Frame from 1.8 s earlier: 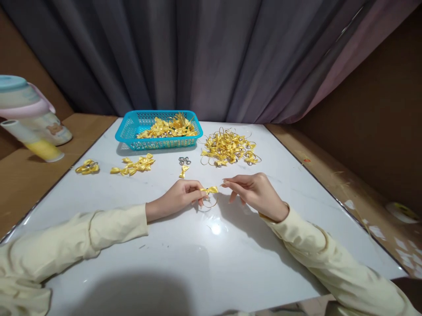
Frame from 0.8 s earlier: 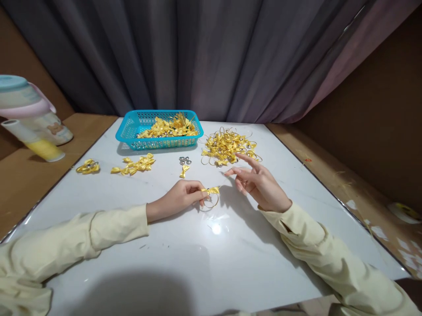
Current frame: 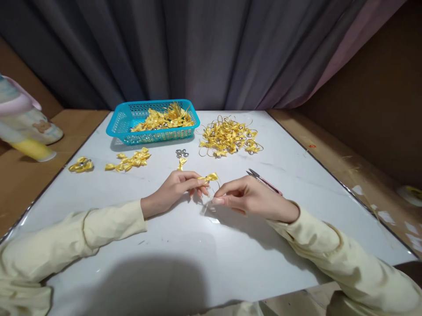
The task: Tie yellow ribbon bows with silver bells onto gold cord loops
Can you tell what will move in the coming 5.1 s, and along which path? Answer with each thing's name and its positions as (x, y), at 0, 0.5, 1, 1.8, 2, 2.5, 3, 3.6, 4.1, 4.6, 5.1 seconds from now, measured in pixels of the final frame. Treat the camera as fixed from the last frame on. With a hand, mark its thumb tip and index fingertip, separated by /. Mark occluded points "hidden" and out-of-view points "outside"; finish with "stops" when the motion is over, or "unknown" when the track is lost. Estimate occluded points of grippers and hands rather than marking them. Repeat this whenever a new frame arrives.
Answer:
left hand: (206, 182)/(207, 190) (207, 183)/(209, 193) (206, 184)/(208, 194) (206, 183)/(208, 193) (207, 185)/(209, 194) (207, 185)/(208, 194) (207, 185)/(208, 195) (206, 183)/(204, 193) (205, 183)/(202, 193) (204, 182)/(200, 189) (204, 182)/(199, 188)
right hand: (213, 200)/(216, 208) (210, 191)/(222, 203) (211, 193)/(221, 206) (211, 191)/(223, 205) (211, 192)/(223, 206) (213, 194)/(222, 207) (212, 194)/(220, 206) (212, 193)/(220, 208) (213, 193)/(219, 207) (214, 193)/(221, 205) (216, 195)/(218, 204)

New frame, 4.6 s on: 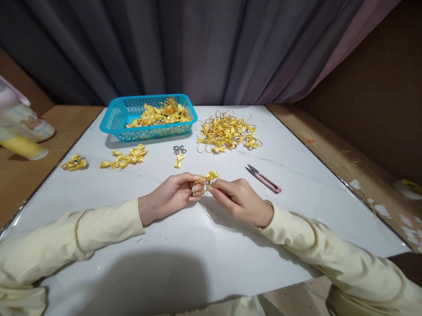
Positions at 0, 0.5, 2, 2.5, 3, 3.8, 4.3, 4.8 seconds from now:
yellow ribbon bow with silver bell and gold cord loop: (209, 179) (210, 179) (210, 182) (207, 177) (207, 177) (208, 182) (205, 181) (202, 189)
left hand: (201, 179)/(197, 186) (202, 179)/(196, 185) (204, 182)/(198, 187) (201, 177)/(197, 182) (201, 176)/(193, 185) (204, 183)/(201, 193) (204, 184)/(204, 192) (205, 194)/(201, 202)
right hand: (211, 190)/(218, 201) (214, 191)/(216, 200) (209, 195)/(209, 204) (206, 194)/(211, 201) (211, 197)/(212, 206) (213, 195)/(211, 201) (212, 195)/(222, 203) (211, 191)/(208, 178)

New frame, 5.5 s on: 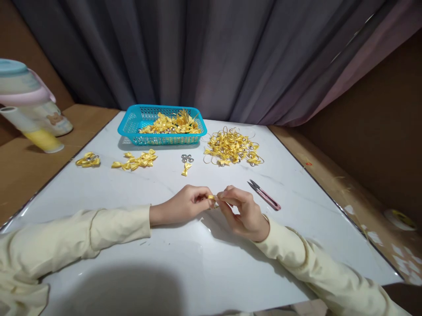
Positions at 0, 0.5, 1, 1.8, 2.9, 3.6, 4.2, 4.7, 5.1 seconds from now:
yellow ribbon bow with silver bell and gold cord loop: (212, 198) (213, 200) (214, 201) (216, 203) (213, 201) (212, 185) (214, 189) stops
left hand: (213, 201)/(211, 209) (212, 202)/(211, 209) (212, 203)/(210, 211) (214, 203)/(209, 210) (212, 202)/(211, 210) (211, 185)/(208, 195) (212, 189)/(207, 200) stops
right hand: (222, 203)/(223, 201) (221, 193)/(229, 184) (219, 192)/(226, 183) (220, 191)/(225, 177) (216, 197)/(218, 182) (214, 200)/(208, 196) (211, 198)/(206, 210) stops

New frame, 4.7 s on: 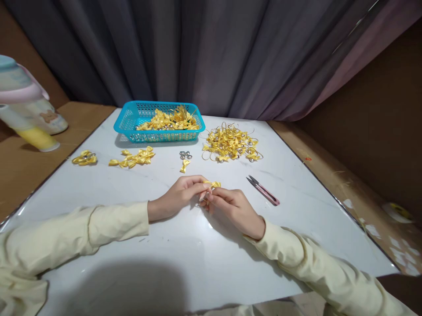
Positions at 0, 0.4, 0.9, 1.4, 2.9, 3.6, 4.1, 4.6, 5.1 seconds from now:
yellow ribbon bow with silver bell and gold cord loop: (212, 185) (213, 184) (212, 184) (208, 192) (214, 197) (221, 196) (219, 192) (216, 188) (214, 188)
left hand: (211, 185)/(206, 196) (211, 185)/(205, 195) (209, 185)/(205, 196) (211, 195)/(209, 204) (214, 197)/(210, 208) (213, 203)/(215, 207) (208, 198)/(222, 189) (211, 190)/(212, 196) (215, 188)/(211, 196)
right hand: (209, 194)/(203, 204) (210, 194)/(204, 204) (212, 193)/(210, 198) (217, 195)/(214, 183) (244, 176)/(258, 163) (239, 170)/(235, 169) (225, 183)/(217, 183) (218, 191)/(215, 192) (217, 193)/(214, 193)

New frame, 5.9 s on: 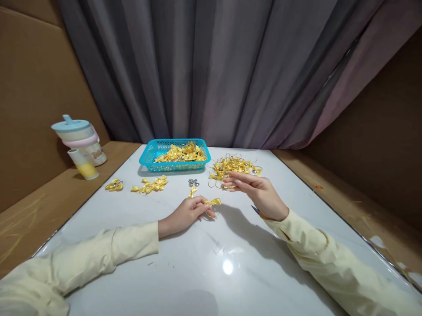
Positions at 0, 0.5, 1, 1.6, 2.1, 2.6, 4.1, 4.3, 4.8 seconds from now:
yellow ribbon bow with silver bell and gold cord loop: (212, 203) (213, 203) (213, 205) (212, 204) (216, 205) (217, 206) (214, 203) (215, 206) (216, 214)
left hand: (213, 203)/(212, 213) (212, 206)/(212, 211) (215, 204)/(211, 212) (213, 205)/(211, 211) (215, 206)/(216, 214) (217, 210)/(218, 217) (215, 209)/(214, 213) (216, 212)/(215, 216) (216, 218)/(217, 223)
right hand: (235, 181)/(227, 170) (225, 204)/(223, 205) (224, 206)/(227, 208) (220, 210)/(218, 205) (216, 213)/(212, 218) (217, 215)/(214, 226) (218, 212)/(217, 216) (219, 208)/(218, 214) (223, 209)/(216, 212)

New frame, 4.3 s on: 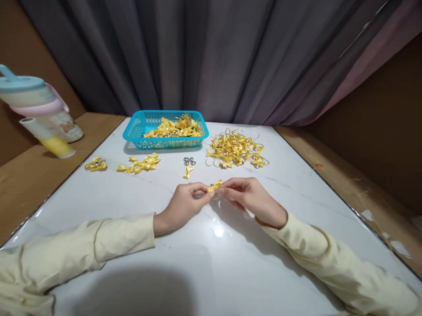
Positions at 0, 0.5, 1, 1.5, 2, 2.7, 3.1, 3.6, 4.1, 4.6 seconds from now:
yellow ribbon bow with silver bell and gold cord loop: (215, 187) (216, 195) (217, 200) (218, 196) (217, 203) (218, 205) stops
left hand: (216, 193)/(215, 197) (216, 199)/(217, 204) (216, 205)/(219, 207) (217, 202)/(217, 206) (215, 208)/(217, 213) (216, 210)/(218, 215) (216, 211)/(218, 217) stops
right hand: (220, 189)/(218, 194) (225, 190)/(216, 193) (227, 195)/(221, 202) (230, 202)/(229, 208) (227, 202)/(227, 209) (228, 201)/(221, 207) (229, 203)/(221, 208) (234, 206)/(229, 214) (230, 206)/(230, 217) (231, 204)/(224, 211)

